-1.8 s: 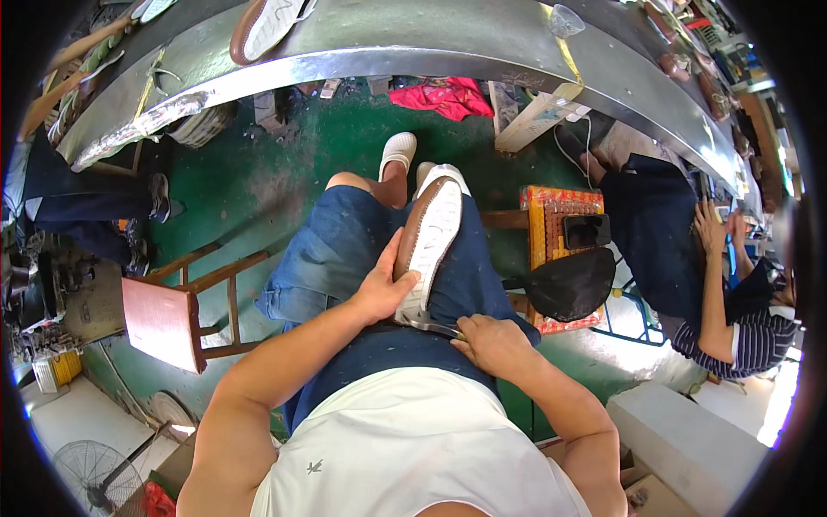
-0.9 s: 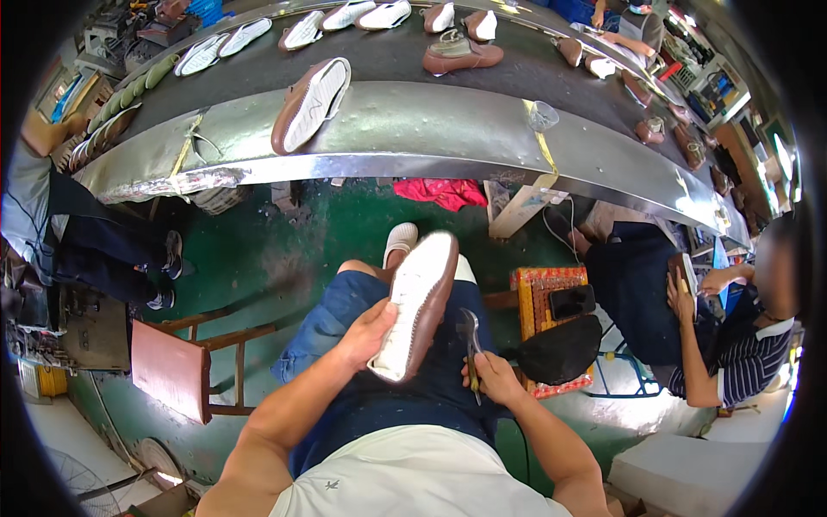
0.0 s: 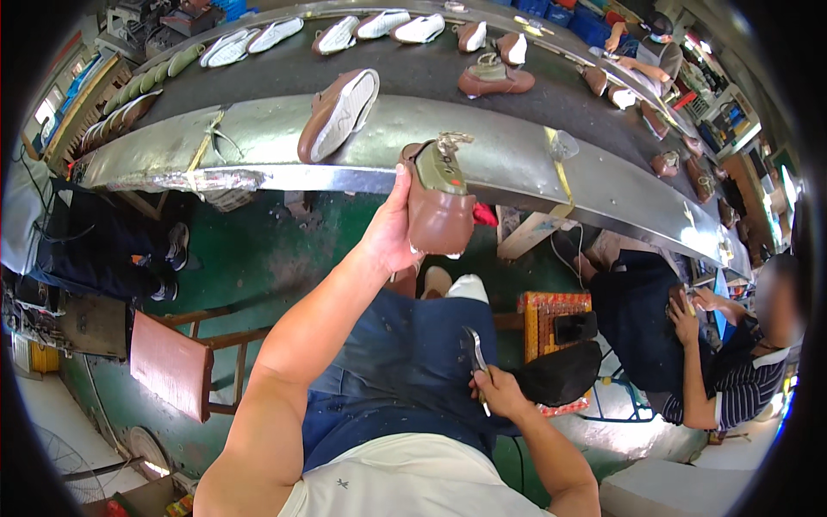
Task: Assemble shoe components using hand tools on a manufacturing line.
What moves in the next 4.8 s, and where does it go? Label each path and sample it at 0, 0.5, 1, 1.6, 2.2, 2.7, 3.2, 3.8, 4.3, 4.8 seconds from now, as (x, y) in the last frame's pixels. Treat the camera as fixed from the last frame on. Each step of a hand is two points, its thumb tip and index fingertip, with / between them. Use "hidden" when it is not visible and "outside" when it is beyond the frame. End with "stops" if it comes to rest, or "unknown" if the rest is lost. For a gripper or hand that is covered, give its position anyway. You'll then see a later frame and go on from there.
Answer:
metal lasting pliers: (478, 361) (483, 349) (597, 177) (594, 172) (594, 174) (569, 225) (407, 333) (397, 321) (383, 293) (396, 294)
brown and olive shoe: (437, 196) (438, 127) (451, 109) (469, 67) (476, 83) stops
brown and olive shoe: (339, 115) (339, 115) (339, 115) (339, 115) (323, 136) (367, 339) (372, 346) (373, 340) (372, 338) (370, 330)
left hand: (395, 164)/(453, 178) (390, 95)/(399, 112) (453, 142)/(426, 119) (447, 85)/(434, 54) (369, 99)/(369, 85) (368, 299)/(366, 271) (367, 307)/(375, 277) (363, 295)/(367, 277) (360, 291)/(364, 270) (352, 298)/(352, 280)
right hand: (476, 373)/(476, 384) (481, 366)/(480, 373) (593, 194)/(606, 189) (589, 189)/(605, 184) (591, 189)/(604, 184) (552, 244)/(553, 238) (408, 360)/(401, 357) (409, 346)/(415, 338) (388, 314)/(400, 313) (391, 325)/(407, 321)

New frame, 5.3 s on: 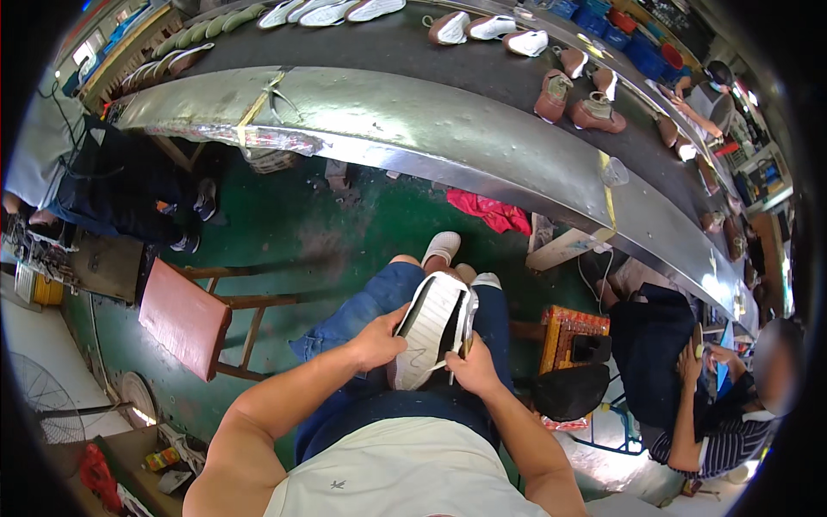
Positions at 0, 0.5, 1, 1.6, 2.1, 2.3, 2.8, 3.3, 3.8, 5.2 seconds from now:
metal lasting pliers: (467, 331) (474, 364) (460, 360) (477, 339) (490, 355) (503, 319) (484, 337) (460, 356) (452, 375) (493, 353)
brown and olive shoe: (430, 330) (456, 340) (449, 342) (456, 337) (460, 342) (458, 341) (460, 340) (454, 345) (458, 341) (465, 341)
left hand: (401, 343)/(415, 306) (431, 365)/(441, 321) (429, 317)/(443, 323) (438, 325)/(439, 314) (447, 350)/(461, 324) (452, 352)/(468, 325) (442, 363)/(446, 327) (436, 357)/(430, 327) (430, 381)/(436, 321) (456, 332)/(452, 329)
right hand: (449, 350)/(456, 342) (486, 386)/(490, 364) (474, 381)/(480, 372) (486, 370)/(490, 349) (496, 379)/(500, 376) (495, 345)/(500, 341) (487, 354)/(496, 355) (464, 374)/(473, 372) (459, 391)/(465, 383) (498, 376)/(498, 360)

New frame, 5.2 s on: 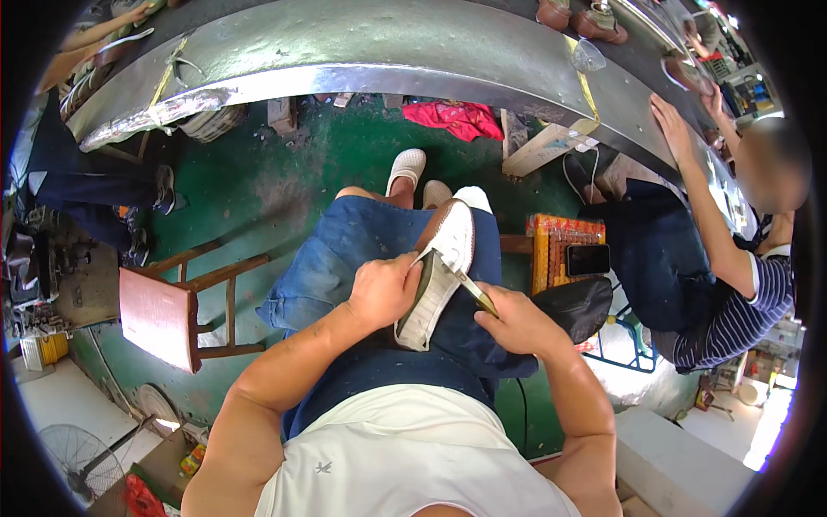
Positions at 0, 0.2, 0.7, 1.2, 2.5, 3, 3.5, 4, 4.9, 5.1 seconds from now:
metal lasting pliers: (468, 284) (471, 277) (446, 281) (456, 286) (445, 311) (457, 322) (463, 329) (451, 321) (463, 282) (463, 274)
brown and olive shoe: (434, 274) (441, 276) (419, 272) (427, 274) (424, 277) (434, 278) (438, 281) (436, 279) (402, 291) (402, 288)
left hand: (419, 266)/(415, 263) (432, 276)/(427, 270) (415, 246)/(420, 237) (438, 250)/(435, 239) (444, 254)/(434, 247) (443, 286)/(427, 236) (426, 305)/(411, 249) (423, 315)/(404, 253) (422, 293)/(418, 266) (424, 285)/(418, 264)
right hand: (478, 313)/(476, 292) (485, 309)/(491, 308) (448, 303)/(458, 299) (456, 307)/(447, 315) (457, 333)/(466, 314) (465, 351)/(481, 333) (472, 349)/(483, 351) (461, 339)/(472, 335) (463, 301)/(464, 306) (467, 299)/(465, 309)

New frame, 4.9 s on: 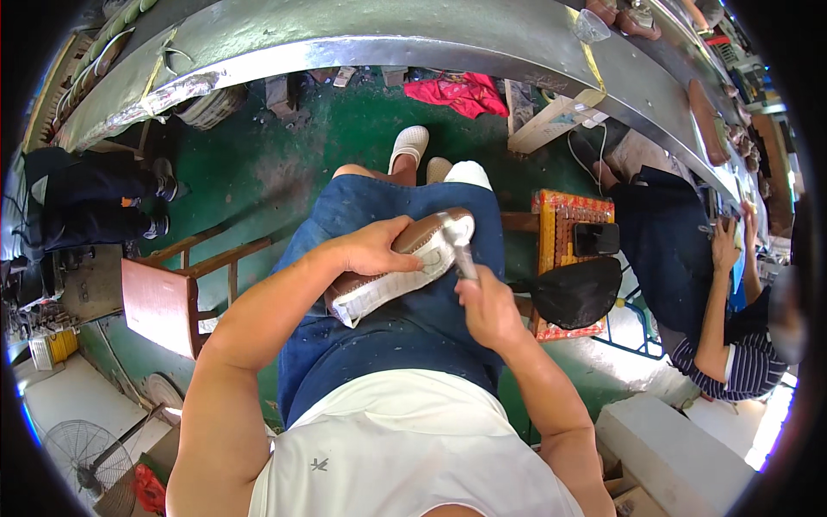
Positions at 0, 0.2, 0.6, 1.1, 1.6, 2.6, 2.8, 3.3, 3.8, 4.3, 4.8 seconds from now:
metal lasting pliers: (463, 256) (463, 248) (566, 160) (644, 69) (648, 61) (642, 70) (650, 80) (526, 239) (411, 255) (408, 218) (391, 231)
brown and olive shoe: (399, 266) (399, 263) (390, 231) outside outside stops
brown and olive shoe: hidden hidden outside outside outside (433, 211) (429, 245) (412, 244) (359, 252) (357, 245) (361, 241)
left hand: (420, 268)/(416, 241) (422, 260)/(417, 239) (403, 229)/(400, 196) outside outside (398, 275)/(380, 197) (417, 297)/(404, 224) (446, 199)/(449, 163) (353, 216)/(360, 172) (348, 212)/(359, 166) (352, 193)/(357, 165)
right hand: (462, 276)/(464, 282) (467, 274)/(466, 285) (565, 203)/(575, 187) (643, 81)/(656, 84) (647, 72)/(659, 74) (642, 82)/(656, 88) (639, 96)/(654, 102) (513, 274)/(510, 262) (414, 292)/(403, 284) (412, 249)/(418, 240) (411, 268)/(419, 251)

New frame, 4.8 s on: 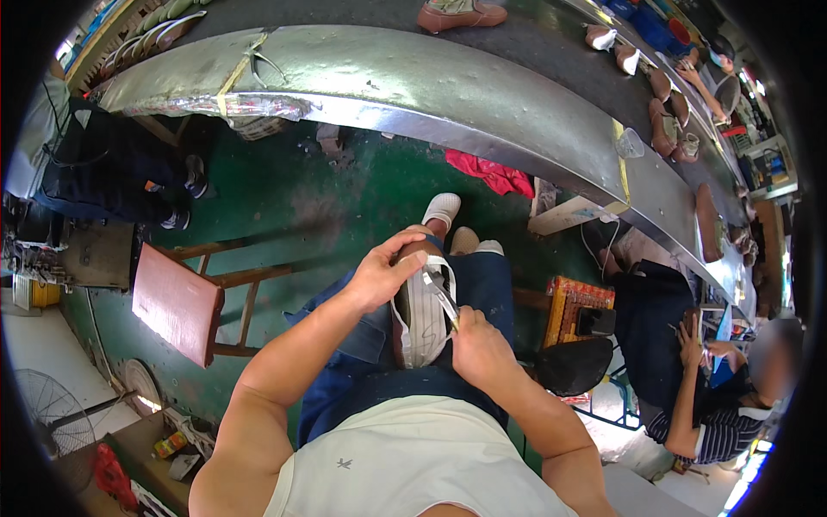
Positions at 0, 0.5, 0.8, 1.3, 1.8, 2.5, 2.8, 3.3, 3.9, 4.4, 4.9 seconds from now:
metal lasting pliers: (443, 300) (435, 258) (450, 270) (484, 317) (500, 348) (463, 343) (484, 316) (507, 327) (490, 318) (480, 339) (505, 336)
brown and olive shoe: (423, 305) (414, 297) (410, 294) (450, 313) (470, 316) (464, 310) (470, 310) (475, 312) (481, 314) (468, 318) (479, 308)
left hand: (423, 263)/(428, 237) (414, 262)/(414, 233) (407, 263)/(401, 230) (420, 321)/(429, 278) (438, 354)/(431, 295) (432, 297)/(432, 292) (443, 309)/(441, 289) (455, 330)/(472, 304) (457, 346)/(477, 314) (441, 342)/(429, 304) (431, 350)/(441, 296)
right hand: (455, 333)/(463, 320) (446, 288)/(455, 286) (445, 297)/(461, 289) (464, 341)/(467, 330) (505, 369)/(506, 346) (476, 368)/(480, 350) (502, 344)/(506, 313) (513, 351)/(516, 345) (496, 340)/(501, 336) (485, 356)/(487, 352) (504, 361)/(498, 358)

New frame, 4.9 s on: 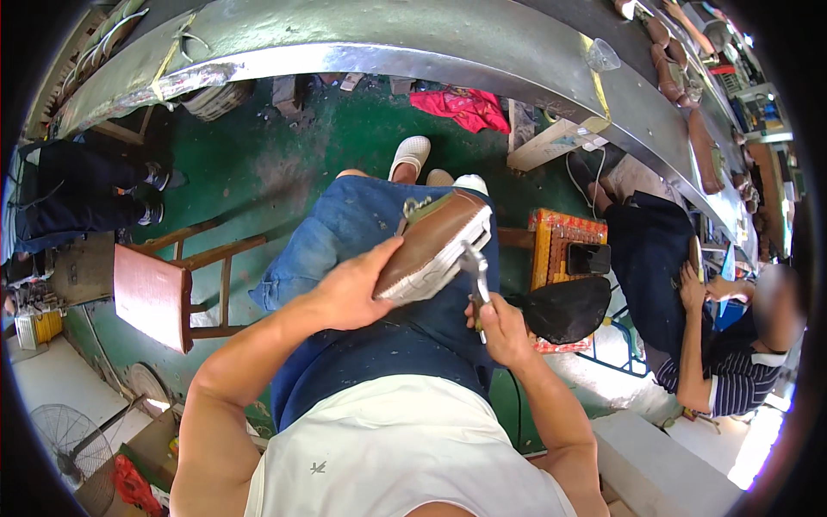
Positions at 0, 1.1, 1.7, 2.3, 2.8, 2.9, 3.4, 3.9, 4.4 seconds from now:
metal lasting pliers: (479, 279) (462, 267) (457, 267) (450, 268) (490, 265) (485, 239) (458, 245) (471, 284) (450, 318)
brown and olive shoe: (433, 247) (432, 266) (427, 264) (430, 262) (434, 264) (435, 266) (430, 265) (426, 266) (433, 269)
left hand: (391, 301)/(396, 239) (411, 247)/(417, 235) (429, 249)/(422, 218) (421, 256)/(429, 220) (431, 258)/(447, 233) (434, 258)/(451, 236) (429, 255)/(413, 218) (435, 263)/(427, 221) (429, 286)/(420, 235)
right hand: (480, 308)/(474, 305) (476, 301)/(488, 292) (463, 297)/(466, 282) (445, 300)/(440, 300) (488, 292)/(476, 298) (486, 270)/(479, 283) (471, 261)/(473, 271) (483, 311)/(487, 319) (468, 337)/(472, 333)

